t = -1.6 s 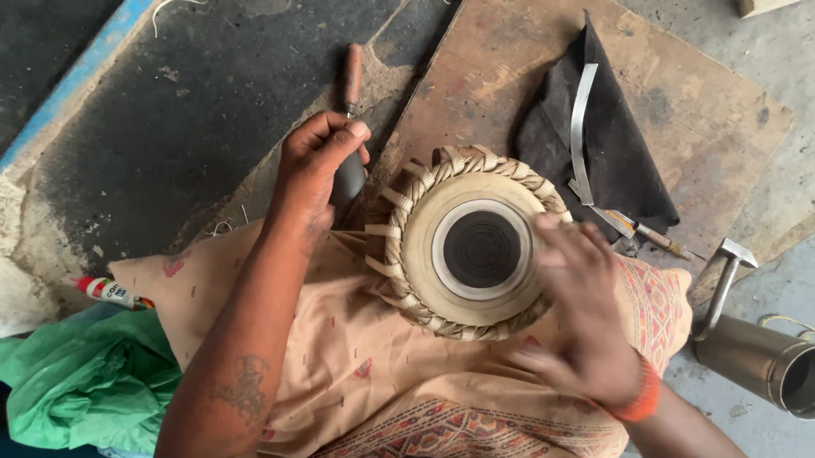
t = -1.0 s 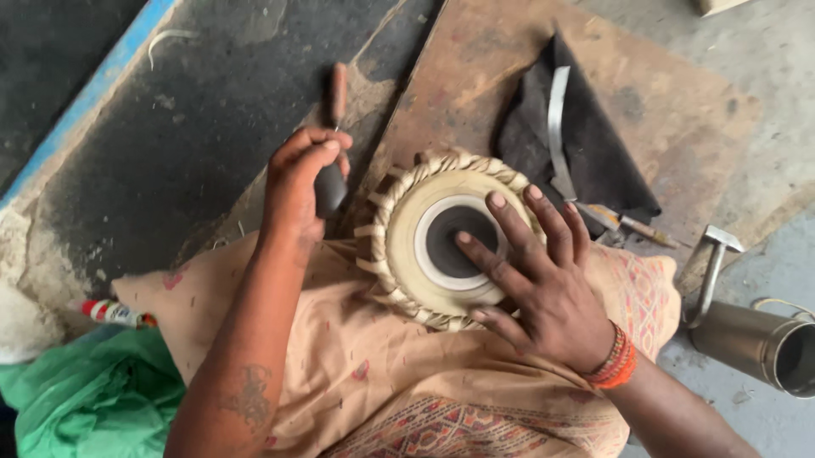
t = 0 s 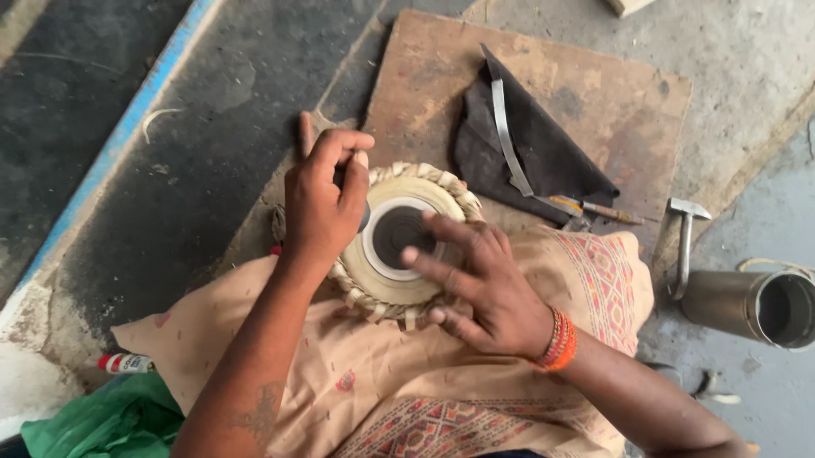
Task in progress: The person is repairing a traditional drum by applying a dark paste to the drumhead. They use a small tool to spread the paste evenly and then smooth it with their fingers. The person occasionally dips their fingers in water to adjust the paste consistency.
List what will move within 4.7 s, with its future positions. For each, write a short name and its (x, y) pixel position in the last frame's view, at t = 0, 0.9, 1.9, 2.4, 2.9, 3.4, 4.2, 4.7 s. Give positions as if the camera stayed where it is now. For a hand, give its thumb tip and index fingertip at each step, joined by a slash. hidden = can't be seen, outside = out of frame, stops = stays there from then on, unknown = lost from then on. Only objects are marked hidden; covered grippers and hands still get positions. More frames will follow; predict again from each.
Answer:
smooth dark polishing stone: (360, 214) hidden hidden (312, 150) (383, 173) (382, 160) (374, 148) (374, 148)
black cloth sheet: (528, 153) (522, 150) (546, 131) stops
left hand: (356, 166)/(362, 157) (470, 231)/(454, 202) (454, 211)/(437, 228) (317, 115)/(320, 129) (397, 194)/(395, 168) (395, 172)/(392, 141) (423, 172)/(440, 160) (428, 177)/(443, 164)
right hand: (442, 314)/(420, 255) (544, 186)/(549, 179) (524, 172)/(534, 148) (539, 157)/(552, 145) (545, 162)/(551, 138) (569, 147)/(564, 150) (477, 282)/(458, 241) (451, 296)/(428, 248)

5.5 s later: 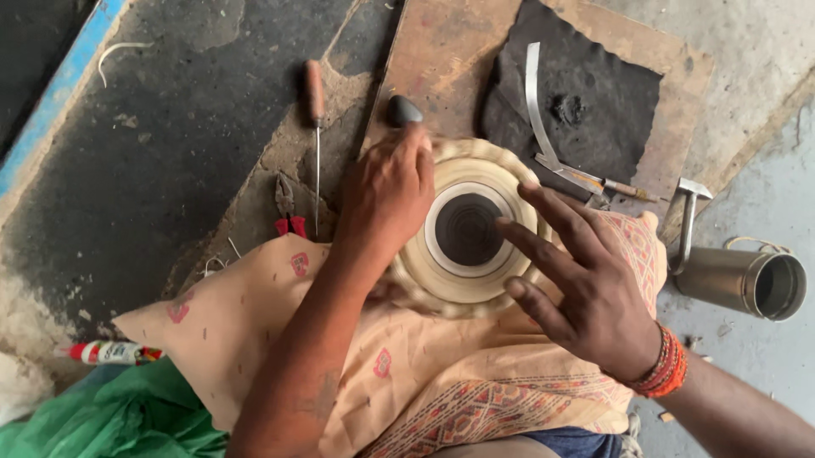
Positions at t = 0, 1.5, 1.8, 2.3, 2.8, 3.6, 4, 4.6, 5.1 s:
left hand: (436, 138)/(429, 127) (470, 150)/(482, 136) (471, 146)/(483, 135) (448, 150)/(461, 139) (469, 148)/(481, 136) (451, 144)/(445, 113) (468, 147)/(478, 137) (459, 146)/(462, 137) (473, 147)/(483, 132)
right hand: (499, 280)/(493, 219) (482, 298)/(474, 233) (478, 297)/(472, 233) (491, 292)/(485, 227) (486, 295)/(480, 231) (492, 296)/(489, 227) (482, 298)/(476, 231) stops

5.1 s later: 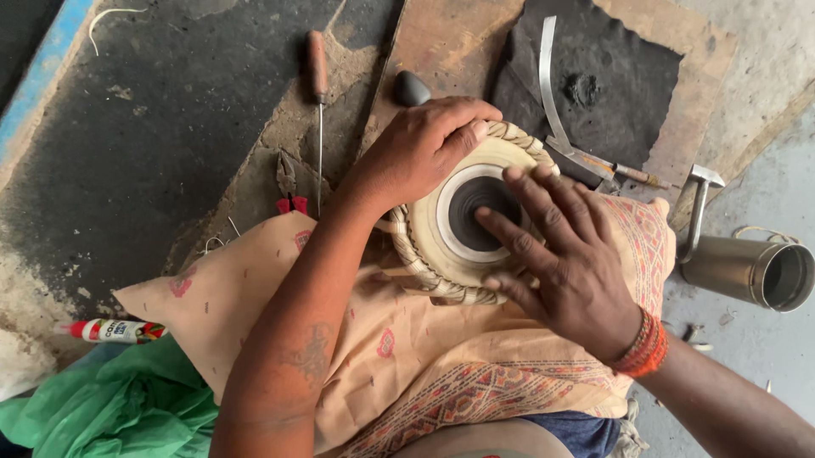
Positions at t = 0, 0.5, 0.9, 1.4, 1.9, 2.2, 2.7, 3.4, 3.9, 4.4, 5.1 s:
left hand: (483, 127)/(494, 112) (457, 124)/(442, 103) (479, 130)/(493, 114) (475, 122)/(484, 110) (478, 123)/(477, 84) (477, 129)/(491, 115) (468, 121)/(460, 80) (454, 120)/(445, 115) (484, 127)/(496, 112) (473, 114)/(464, 85) (457, 120)/(458, 112)

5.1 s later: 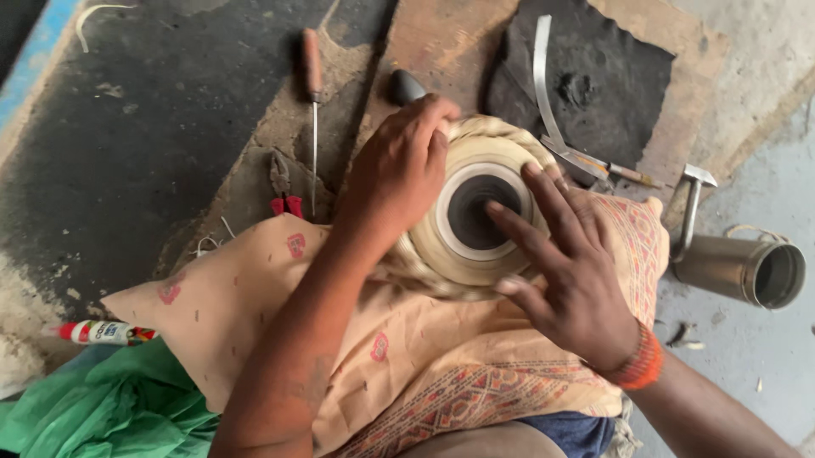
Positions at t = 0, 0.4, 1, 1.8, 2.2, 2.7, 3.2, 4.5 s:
tabla drum with laced rim: (479, 210) (480, 213) (479, 210) (478, 208) (479, 211) (442, 208) (458, 208) (468, 210)
left hand: (451, 119)/(453, 111) (481, 125)/(494, 111) (480, 120)/(476, 88) (473, 117)/(470, 93) (483, 120)/(486, 112) (438, 127)/(442, 107) (422, 114)/(418, 97) (466, 123)/(476, 110)
right hand: (491, 283)/(492, 209) (486, 284)/(484, 213) (485, 293)/(482, 217) (490, 290)/(484, 214) (486, 278)/(485, 207) (445, 285)/(444, 211) (476, 276)/(477, 202) (476, 275)/(475, 205)

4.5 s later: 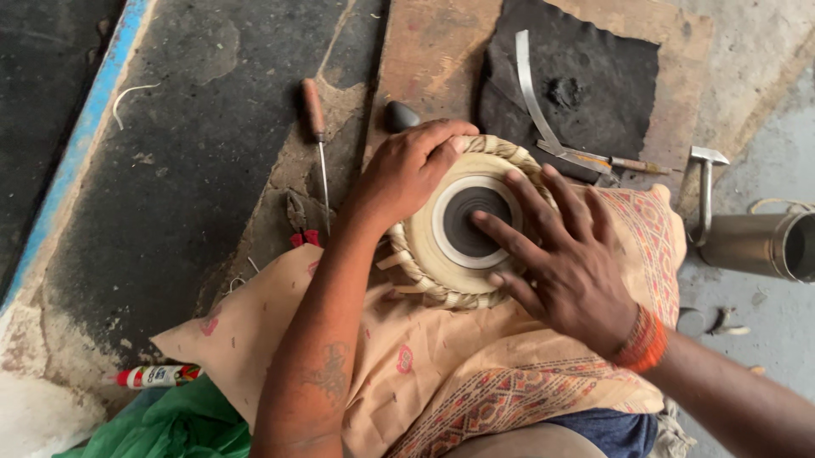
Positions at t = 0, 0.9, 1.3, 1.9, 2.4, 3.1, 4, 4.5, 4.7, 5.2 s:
tabla drum with laced rim: (472, 223) (473, 219) (475, 218) (476, 220) (474, 217) (462, 213) (484, 203) (420, 203) (422, 212) (421, 217)
left hand: (459, 142)/(468, 128) (459, 140)/(471, 123) (446, 135)/(445, 116) (458, 141)/(475, 123) (445, 137)/(460, 119) (413, 131)/(415, 130) (437, 128)/(442, 131) (374, 129)/(376, 133) (458, 184)/(441, 145) (453, 216)/(461, 146)
right hand: (488, 283)/(477, 217) (488, 279)/(479, 212) (490, 286)/(478, 215) (484, 284)/(475, 215) (481, 279)/(480, 210) (454, 235)/(459, 164) (327, 76)/(325, 16) (714, 133)/(721, 120) (765, 219)/(762, 223) (708, 137)/(725, 155)

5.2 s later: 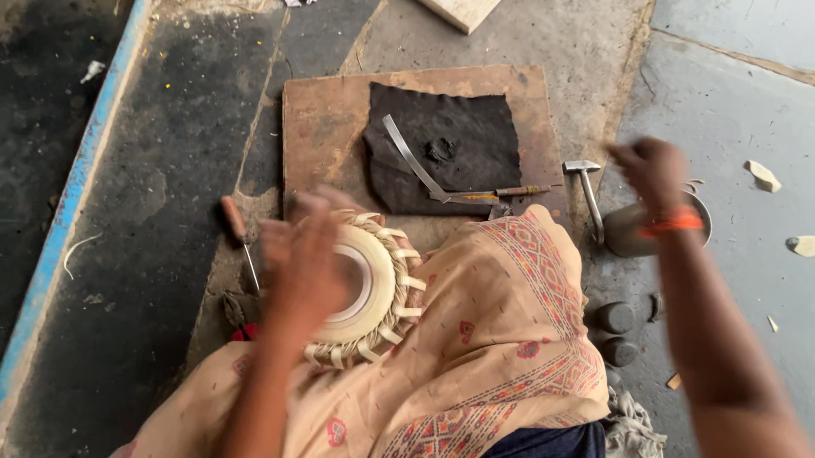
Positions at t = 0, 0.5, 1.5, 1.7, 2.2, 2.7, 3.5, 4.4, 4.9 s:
tabla drum with laced rim: (341, 286) (344, 293) (338, 279) (341, 277) (354, 265) (345, 276) (350, 281) (359, 277) (359, 277)
smooth dark polishing stone: (304, 204) (304, 204) (304, 204) (304, 204) (304, 204) (304, 204) (304, 204) (304, 204) (327, 202)
crumpled grey rag: (630, 426) (629, 445) outside (629, 437) (621, 379) (627, 441) outside hidden hidden
left hand: (372, 278)/(359, 217) (392, 291)/(349, 225) (373, 265)/(359, 211) (384, 259)/(365, 212) (432, 291)/(402, 244) (397, 257)/(379, 208) (394, 274)/(366, 210) (287, 181)/(264, 169) (343, 205)/(321, 180)
right hand: (586, 151)/(610, 162) (486, 138)/(502, 112) (596, 397)/(599, 388) (607, 380)/(611, 374) (600, 380)/(618, 373) (596, 406)/(592, 392) (599, 357)/(647, 303) (550, 295)/(567, 261) (569, 302)/(576, 278)

